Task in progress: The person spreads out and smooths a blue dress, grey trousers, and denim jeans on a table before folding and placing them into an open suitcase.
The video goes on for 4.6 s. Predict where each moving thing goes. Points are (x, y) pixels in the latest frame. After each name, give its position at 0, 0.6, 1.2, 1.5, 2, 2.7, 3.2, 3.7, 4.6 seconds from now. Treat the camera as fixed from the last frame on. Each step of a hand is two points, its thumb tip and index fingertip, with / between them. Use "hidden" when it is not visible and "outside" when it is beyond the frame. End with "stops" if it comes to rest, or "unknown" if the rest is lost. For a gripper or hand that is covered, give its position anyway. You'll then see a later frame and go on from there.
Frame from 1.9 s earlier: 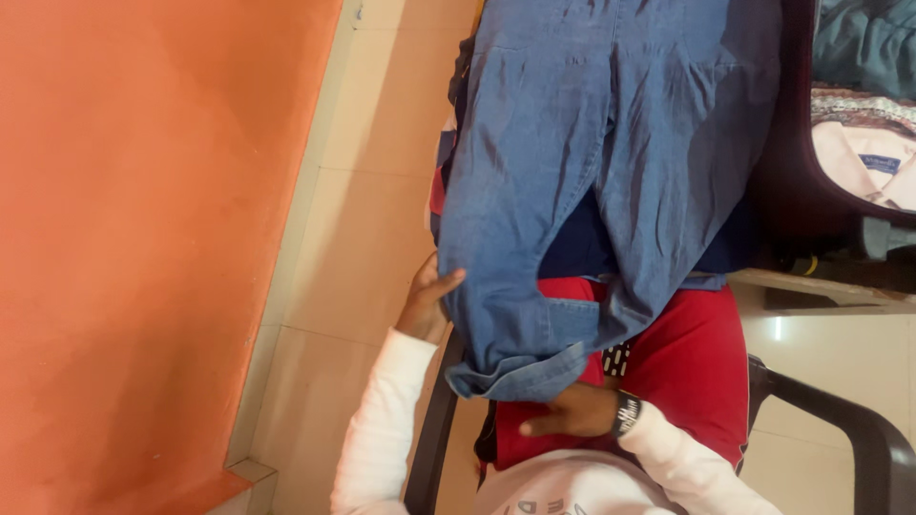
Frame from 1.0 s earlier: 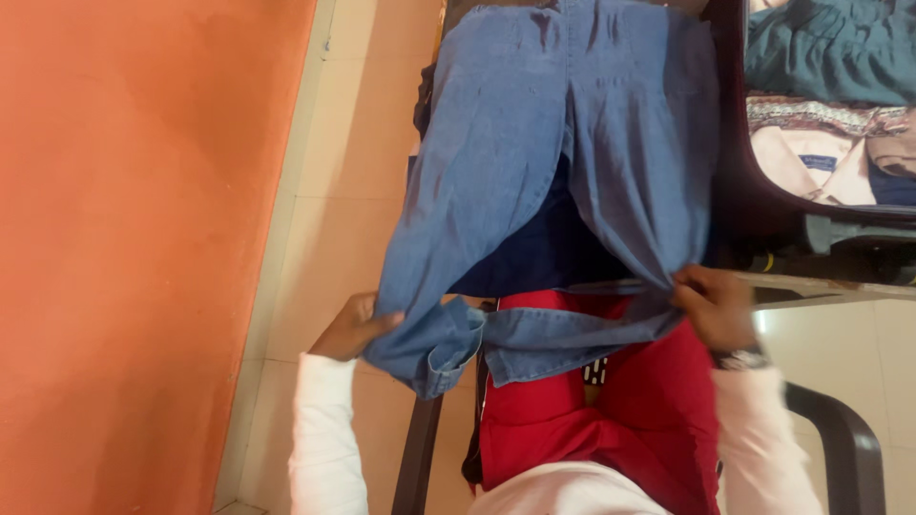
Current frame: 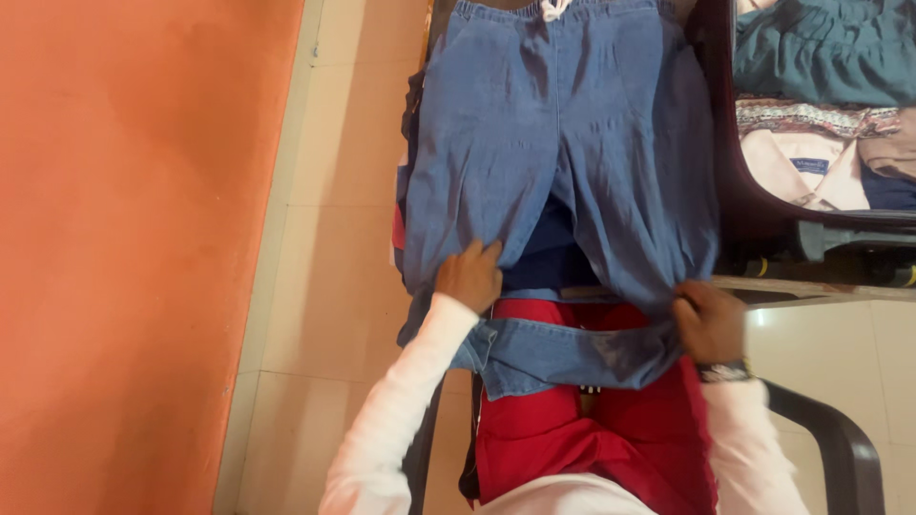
blue denim jeans: (558, 175) (565, 219) (562, 232) (557, 232) (554, 222) (555, 218) (554, 215) (555, 209) (555, 221)
left hand: (494, 274)/(499, 252) (556, 261)/(558, 233) (548, 106)/(519, 72) (538, 104)/(519, 75) (537, 102)/(517, 74) (540, 104)/(537, 69) (533, 97)/(532, 88) (527, 89)/(524, 87) (526, 92)/(522, 91)
right hand: (680, 304)/(677, 299) (633, 254)/(636, 232) (555, 76)/(560, 68) (608, 59)/(602, 66) (625, 54)/(632, 47) (579, 63)/(579, 75) (550, 95)/(541, 84) (545, 89)/(550, 74) (616, 58)/(614, 66)

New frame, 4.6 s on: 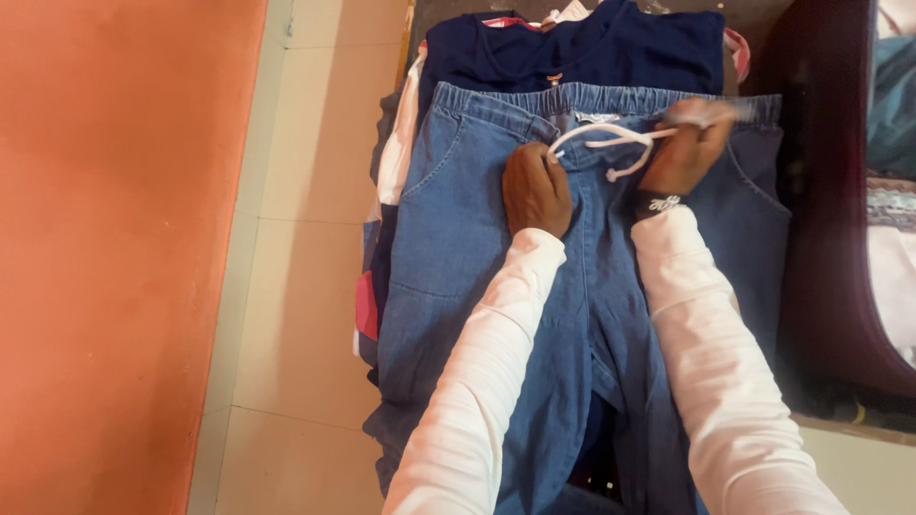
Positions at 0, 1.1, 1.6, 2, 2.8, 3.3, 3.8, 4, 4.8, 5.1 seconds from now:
blue denim jeans: (587, 329) (588, 320) (580, 306) (594, 241) (606, 231) (621, 315) (595, 289) (611, 325) (605, 308) (604, 301)
left hand: (554, 152)/(549, 150) (434, 119)/(417, 94) (419, 96)/(422, 91) (460, 117)/(417, 59) (428, 442)/(416, 413) outside (638, 446)/(654, 433) (643, 497)/(679, 488) (626, 474)/(621, 451) (640, 484)/(633, 460)
right hand: (688, 102)/(684, 112) (740, 131)/(764, 65) (770, 67)/(782, 51) (714, 141)/(732, 83) (715, 453)/(719, 423) (697, 479)/(688, 453) outside/(719, 491) outside/(756, 485) (833, 492)/(815, 448) (877, 479)/(857, 441)

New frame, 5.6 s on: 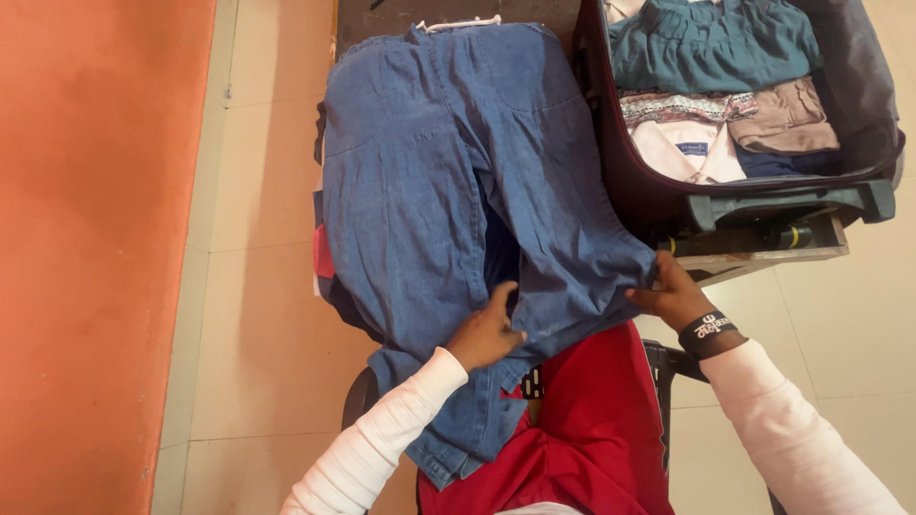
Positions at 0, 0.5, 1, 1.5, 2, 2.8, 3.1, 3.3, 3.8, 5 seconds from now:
blue denim jeans: (472, 179) (481, 186) (475, 187) (478, 185) (480, 194) (463, 175) (460, 182) (456, 179) (474, 182) (443, 199)
left hand: (523, 335)/(515, 286) (557, 368)/(573, 333) (565, 395)/(584, 374) (561, 395)/(562, 327) (543, 393)/(554, 380) (474, 193)/(485, 196) (477, 204)/(477, 205) (502, 241)/(490, 229) (494, 272)/(483, 269) (345, 366)/(328, 334)
right hand: (629, 291)/(634, 266) (669, 303)/(668, 299) (683, 338)/(663, 319) (681, 349)/(677, 345) (689, 368)/(684, 365) (716, 110)/(693, 96) (557, 196)/(574, 156) (573, 240)/(591, 202) (636, 231)/(646, 222) (488, 352)/(471, 351)

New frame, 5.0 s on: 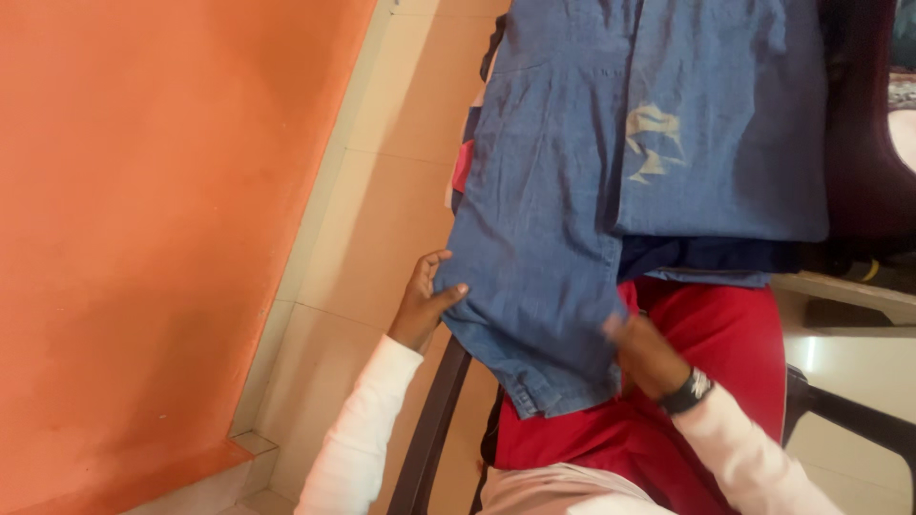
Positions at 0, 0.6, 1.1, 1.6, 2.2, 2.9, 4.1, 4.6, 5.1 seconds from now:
blue denim jeans: (623, 143) (623, 124) (659, 94) (654, 96) (670, 89) (684, 70) stops
teal-grey drawstring trousers: (906, 36) (906, 36) (906, 36) (906, 36) (906, 36) (906, 36) outside outside outside
left hand: (463, 286)/(453, 250) (440, 319)/(446, 317) (491, 120)/(489, 125) (483, 179)/(466, 174) (604, 268)/(618, 211) (638, 258)/(660, 222) (762, 217)/(774, 173) (760, 213)/(769, 176) (696, 108)/(743, 109)
right hand: (608, 322)/(585, 315) (612, 382)/(583, 364) (641, 157)/(630, 153) (614, 200)/(620, 183) (731, 239)/(719, 206) (740, 260)/(730, 226) (874, 69)/outside outside outside

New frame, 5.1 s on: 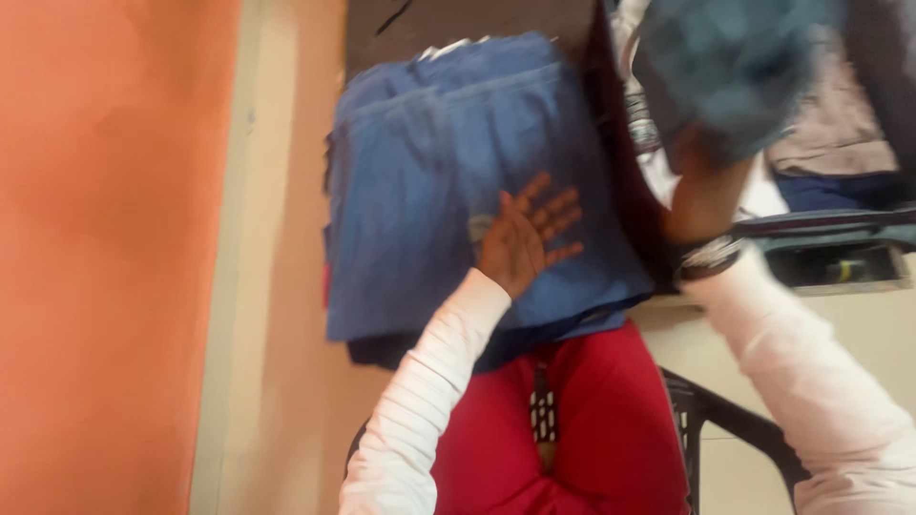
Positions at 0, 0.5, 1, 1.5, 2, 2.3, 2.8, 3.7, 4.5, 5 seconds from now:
teal-grey drawstring trousers: (730, 69) (508, 223) (488, 217) (496, 222) (504, 269) (499, 262) (495, 287) (482, 245) (471, 224) (483, 229)
left hand: (505, 202)/(547, 188) (447, 273)/(403, 238) (432, 229)/(395, 212) (451, 246)/(418, 218) (461, 376)/(480, 336) (471, 351)/(487, 321) (468, 402)/(480, 362) (399, 222)/(377, 202) (413, 205)/(399, 188) (466, 286)/(459, 267)
right hand: (680, 140)/(707, 107) (486, 304)/(485, 243) (538, 221)/(562, 178) (550, 210)/(549, 185) (602, 344)/(580, 312) (583, 331)/(557, 299) (589, 341)/(571, 306) (525, 180)/(521, 142) (504, 173)/(504, 134) (535, 239)/(550, 240)

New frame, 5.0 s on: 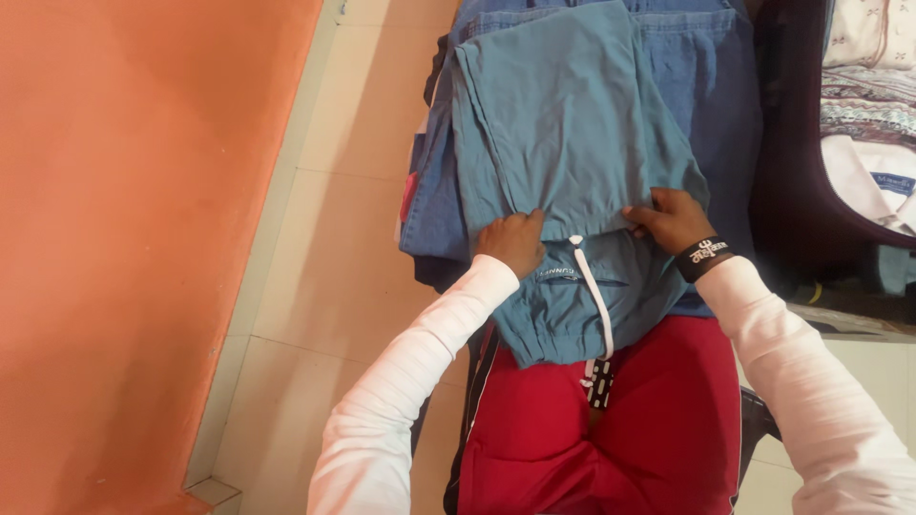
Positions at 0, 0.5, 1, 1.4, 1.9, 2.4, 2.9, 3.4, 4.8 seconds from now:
teal-grey drawstring trousers: (575, 186) (577, 205) (586, 165) (587, 168) (593, 218) (592, 203) (584, 208) (595, 218) (601, 219)
left hand: (538, 242)/(536, 220) (538, 224)/(541, 191) (545, 376)/(563, 311) (547, 339)/(553, 315) (582, 385)/(598, 350) (480, 252)/(478, 237) (467, 234)/(474, 255) (519, 251)/(513, 247) (617, 298)/(624, 255)
right hand: (627, 213)/(641, 219) (658, 233)/(651, 225) (622, 353)/(604, 293) (613, 359)/(601, 305) (669, 366)/(660, 326) (728, 328)/(728, 304) (709, 301)/(720, 258) (622, 336)/(638, 301) (635, 297)/(638, 295)

